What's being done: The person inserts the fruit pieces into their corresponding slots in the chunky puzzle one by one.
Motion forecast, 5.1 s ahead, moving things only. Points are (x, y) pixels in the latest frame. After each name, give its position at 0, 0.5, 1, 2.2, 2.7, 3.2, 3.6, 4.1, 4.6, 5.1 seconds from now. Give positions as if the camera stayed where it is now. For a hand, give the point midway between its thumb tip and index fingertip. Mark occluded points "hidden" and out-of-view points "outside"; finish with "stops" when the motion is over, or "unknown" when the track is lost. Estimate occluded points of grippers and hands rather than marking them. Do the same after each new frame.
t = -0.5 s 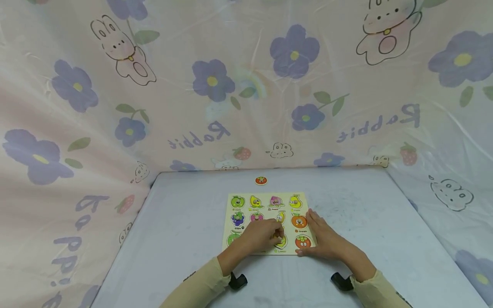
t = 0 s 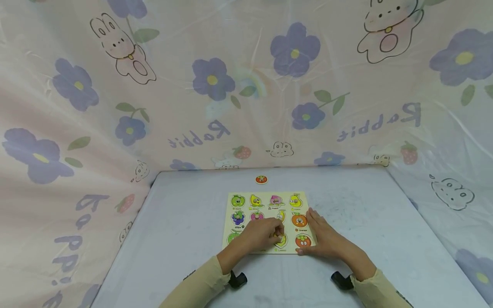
left hand: (284, 239) (283, 240) (283, 241) (266, 204) (263, 189) (265, 180) stops

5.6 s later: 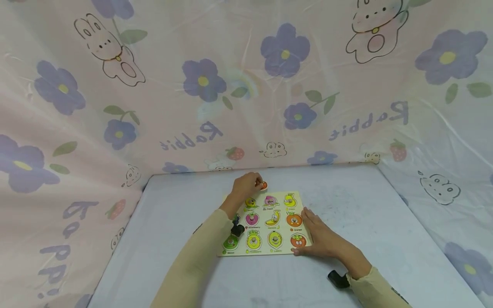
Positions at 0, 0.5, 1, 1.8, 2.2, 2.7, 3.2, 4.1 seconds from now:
red tomato puzzle piece: (263, 186) (268, 192) (277, 202) (292, 222) (296, 232) (298, 238) stops
left hand: (265, 186) (270, 193) (280, 203) (294, 224) (299, 233) (302, 239) (303, 242) (303, 243)

